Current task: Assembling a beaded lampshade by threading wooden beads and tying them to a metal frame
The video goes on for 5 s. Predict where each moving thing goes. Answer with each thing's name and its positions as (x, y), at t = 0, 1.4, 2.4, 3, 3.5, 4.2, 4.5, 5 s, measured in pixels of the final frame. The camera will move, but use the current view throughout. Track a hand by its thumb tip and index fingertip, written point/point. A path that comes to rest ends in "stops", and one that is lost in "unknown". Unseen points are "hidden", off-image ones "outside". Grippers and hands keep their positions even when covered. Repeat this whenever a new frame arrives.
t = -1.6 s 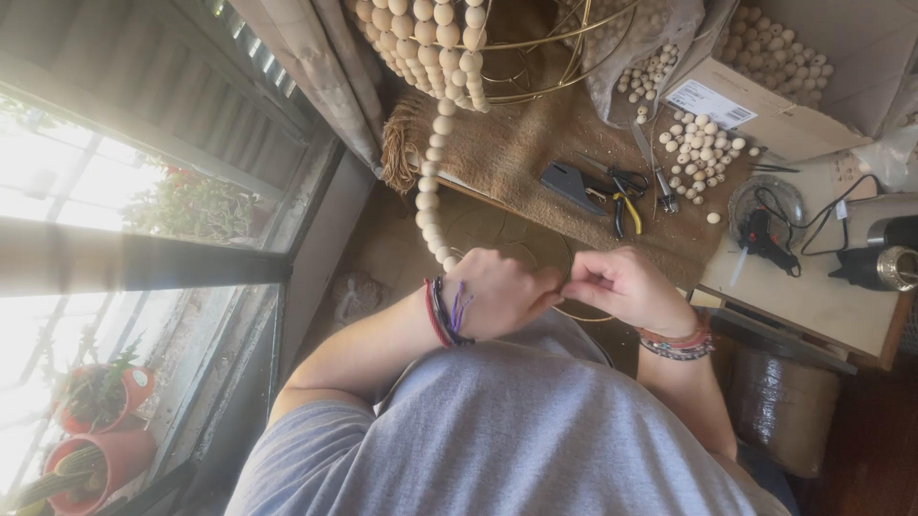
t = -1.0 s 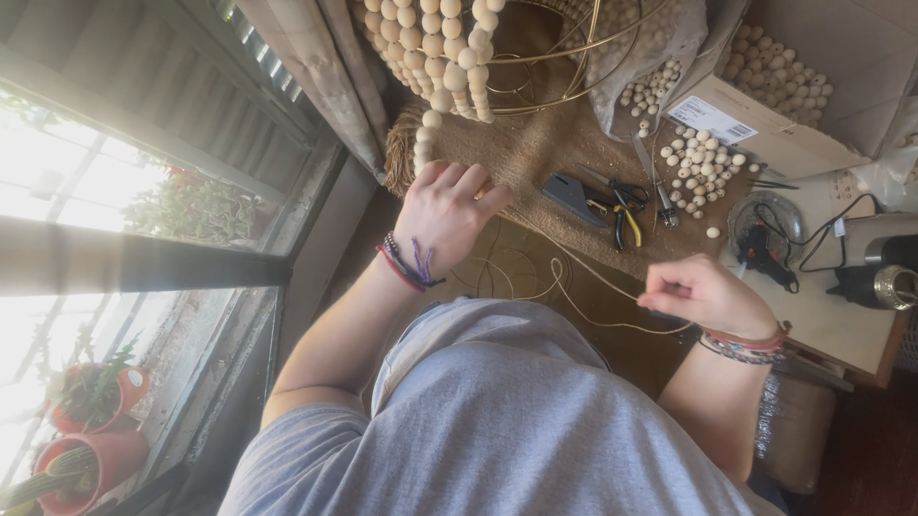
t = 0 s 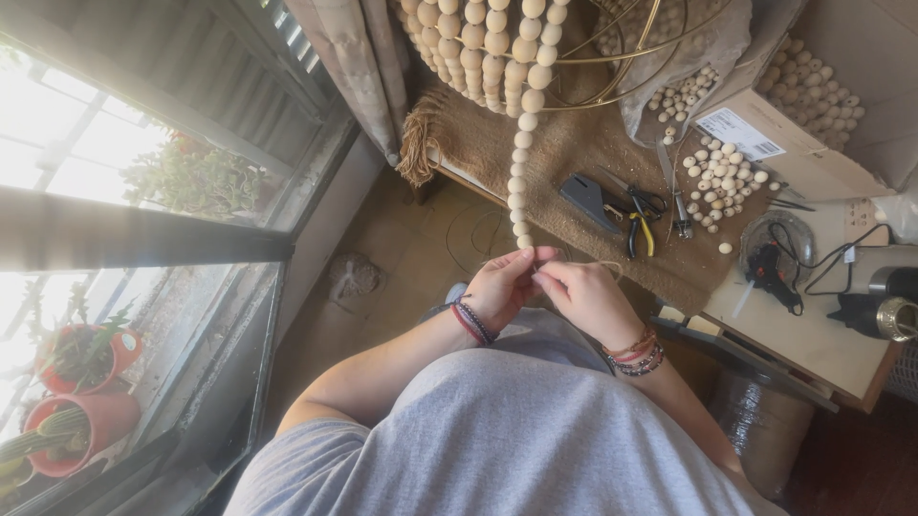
strand of wooden beads: (528, 122) (546, 90) (602, 61) (603, 88) (581, 77) (532, 78) (533, 85) (548, 71)
gold wire lampshade frame with beads: (545, 36) (545, 36) outside (560, 2) (545, 28) stops
length of jute twine: (536, 264) (519, 222) (523, 208) (496, 206) (481, 193) (469, 229) (471, 219) (470, 205)
left hand: (533, 249)/(551, 252) (516, 213)/(528, 220) (535, 134)/(534, 144) (488, 184)/(482, 209) (496, 176)/(498, 184) (487, 169)/(496, 175) (486, 164)/(489, 185) (483, 163)/(482, 187)
right hand: (540, 275)/(545, 289) (571, 73)/(579, 46) outside outside outside (497, 111)/(522, 101) (493, 116)/(521, 116) (549, 99)/(556, 102)

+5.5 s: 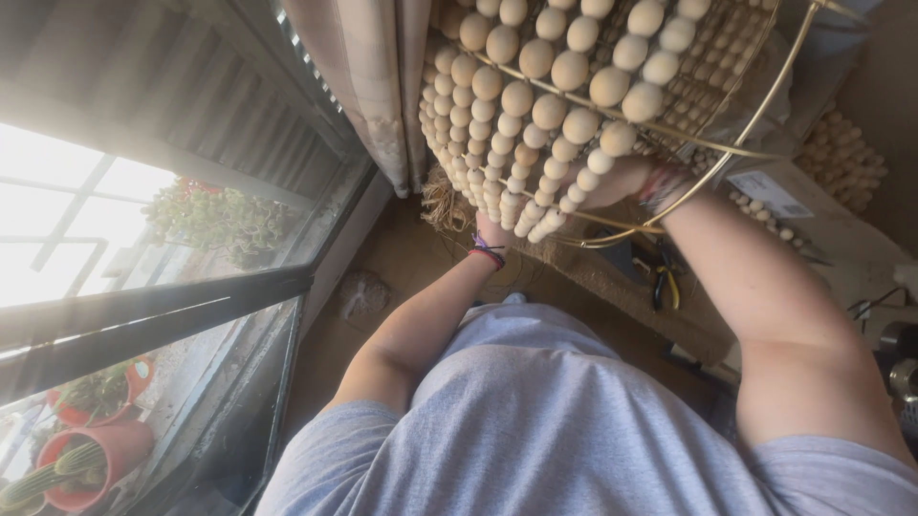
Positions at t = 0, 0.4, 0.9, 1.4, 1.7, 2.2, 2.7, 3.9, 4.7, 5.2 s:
strand of wooden beads: (617, 139) (616, 134) (612, 135) (600, 151) stops
length of jute twine: (516, 261) (518, 264) (572, 171) (572, 237) (566, 259) (597, 388) (502, 248) (622, 309) (569, 279) (565, 264)
left hand: (529, 209)/(522, 220) (519, 257)/(512, 249) (573, 183)/(569, 161) (570, 267)/(575, 257) (581, 301)/(580, 294) (568, 269)/(567, 246) (569, 271)/(541, 244) (568, 250)/(574, 271) (568, 288)/(548, 236) (560, 279)/(539, 264)
right hand: (548, 187)/(535, 231) (576, 124)/(597, 110) (592, 135)/(592, 142) (655, 201)/(652, 191) (614, 239)/(568, 234) (644, 332)/(632, 357) (601, 307)/(587, 253) (564, 323)/(563, 317) (581, 300)/(572, 265) (589, 304)/(569, 286)

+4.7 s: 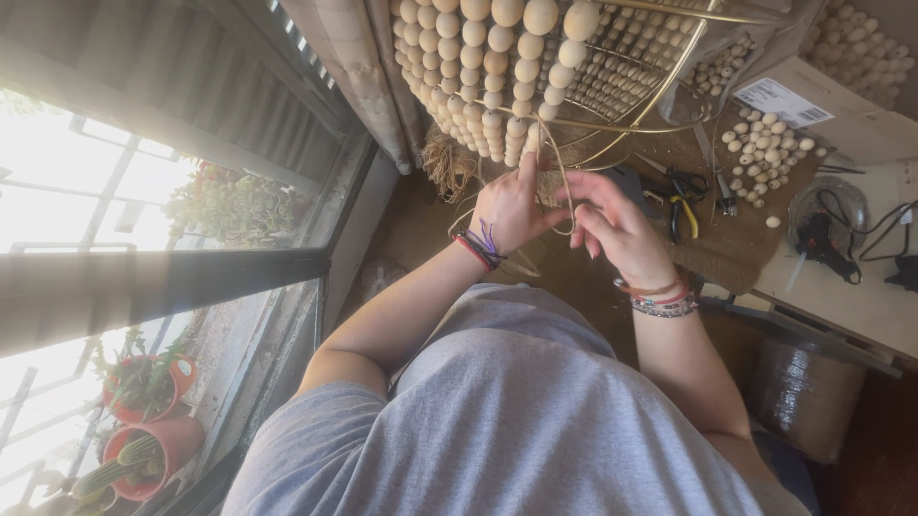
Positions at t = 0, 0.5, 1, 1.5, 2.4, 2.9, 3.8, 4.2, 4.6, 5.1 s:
length of jute twine: (567, 201) (561, 186) (559, 186) (559, 208) (552, 214) (557, 214) (548, 177) (552, 178) (545, 225) (548, 223)
left hand: (570, 214)/(543, 164) (560, 207)/(537, 195) (561, 204)/(546, 186) (558, 195)/(553, 189) (555, 183)/(564, 188) (558, 194)/(565, 193) (541, 221)/(549, 182) (560, 197)/(558, 179) (557, 185)/(568, 187) (556, 190)/(563, 179)
right hand: (579, 214)/(567, 184) (587, 218)/(566, 204) (582, 221)/(559, 206) (573, 241)/(563, 264) (573, 249)/(572, 266) (575, 250)/(579, 259) (552, 177)/(559, 176) (570, 210)/(562, 187) (590, 267)/(592, 266) (589, 258)/(590, 258)

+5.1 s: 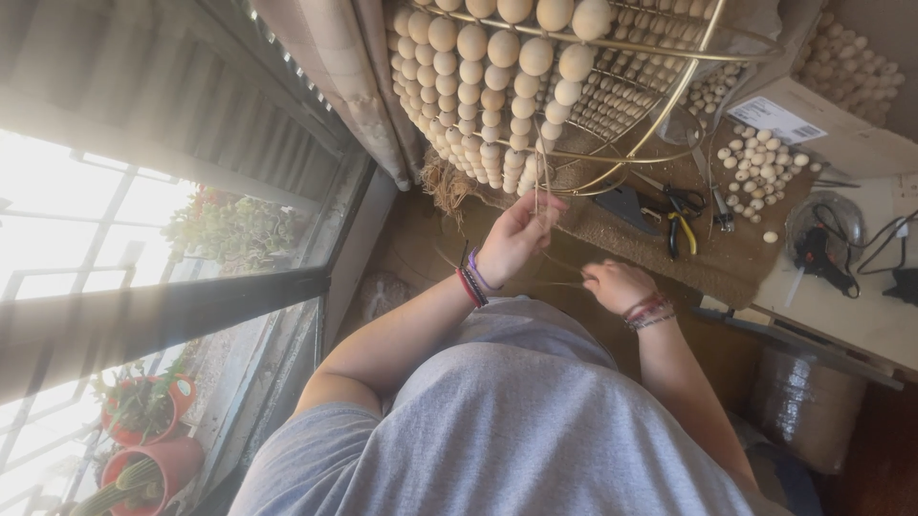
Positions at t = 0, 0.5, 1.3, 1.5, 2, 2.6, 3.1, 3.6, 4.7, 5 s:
strand of wooden beads: (567, 92) (567, 92) (567, 92) (567, 92) (567, 92) outside outside (581, 39) (568, 71) (568, 71)
length of jute twine: (548, 244) (548, 243) (566, 184) (569, 167) (568, 177) outside outside outside (614, 103) (611, 121)
left hand: (555, 214)/(561, 203) (553, 216)/(566, 209) (548, 213)/(556, 166) (567, 187)/(564, 170) (578, 195)/(572, 201) outside outside outside (639, 164)/(635, 164) (624, 187)/(625, 187)
right hand: (588, 276)/(590, 275) (589, 276)/(589, 276) (630, 93)/(616, 95) (578, 67)/(556, 61) (575, 19)/outside outside (713, 145)/(674, 90) (572, 89)/(598, 43) (604, 33)/(619, 51) (603, 93)/(610, 86)

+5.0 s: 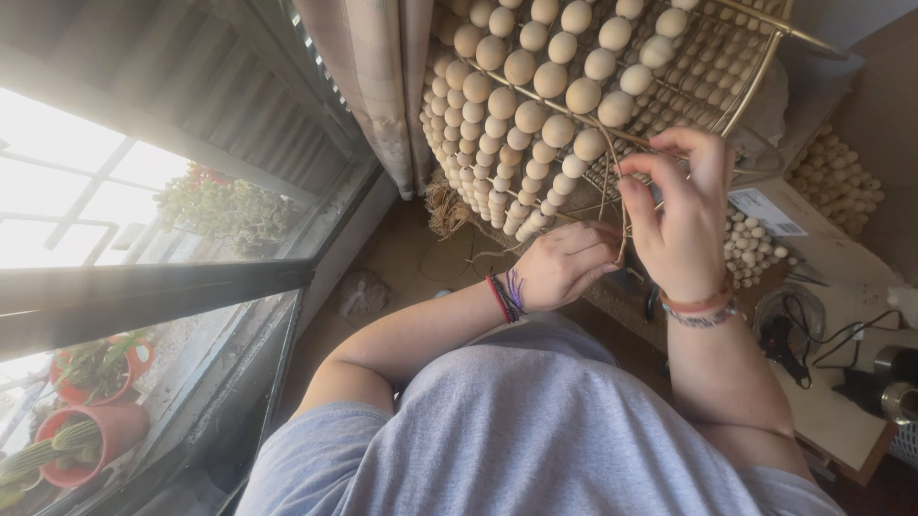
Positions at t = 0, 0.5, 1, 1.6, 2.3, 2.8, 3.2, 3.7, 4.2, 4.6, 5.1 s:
length of jute twine: (620, 201) (640, 248) (588, 240) (600, 237) (587, 251) (584, 261) (601, 245) (580, 262) (570, 291) (572, 290) (580, 279)
left hand: (620, 262)/(621, 260) (586, 252)/(589, 226) (603, 239)/(603, 263) (598, 237)/(598, 266) (604, 245)/(587, 283) (599, 239)/(579, 281) (587, 247)/(574, 260) (591, 226)/(563, 270) (598, 250)/(564, 279) (594, 234)/(565, 269) (601, 248)/(571, 271)
right hand: (618, 177)/(625, 170) (659, 316)/(632, 340) (596, 218)/(603, 208) (603, 301)/(624, 259) (607, 302)/(594, 325) (599, 298)/(586, 309) (603, 275)/(588, 304) (589, 307)/(578, 323) (579, 325)/(572, 331) (589, 316)/(584, 326) (591, 334)/(594, 335)

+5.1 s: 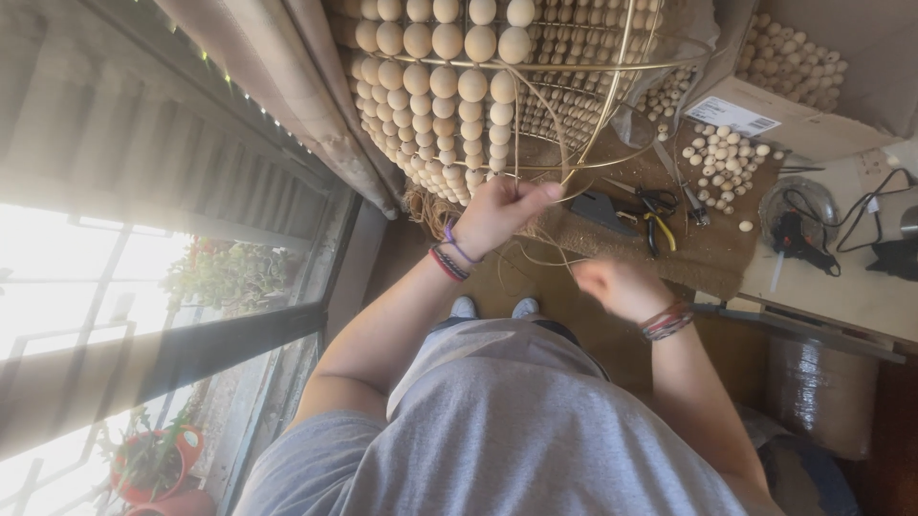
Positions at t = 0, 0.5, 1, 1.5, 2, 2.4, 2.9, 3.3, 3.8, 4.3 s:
length of jute twine: (552, 229) (572, 195) (553, 195) (557, 206) (562, 179) (562, 201) (569, 212) (537, 240) (566, 250) (453, 233)
left hand: (555, 190)/(537, 221) (565, 215)/(538, 221) (554, 204)/(537, 215) (559, 206)/(545, 205) (559, 207)/(572, 206) (555, 189)/(554, 234) (564, 203)/(544, 223) (544, 175)/(549, 221) (547, 216)/(505, 150) (534, 172)/(529, 126)
right hand: (585, 281)/(589, 281) (578, 245)/(565, 223) (586, 212)/(565, 196) (581, 233)/(561, 247) (578, 217)/(566, 238) (562, 212)/(549, 145) (576, 252)/(563, 224) (579, 264)/(584, 278) (581, 272)/(578, 205) outside

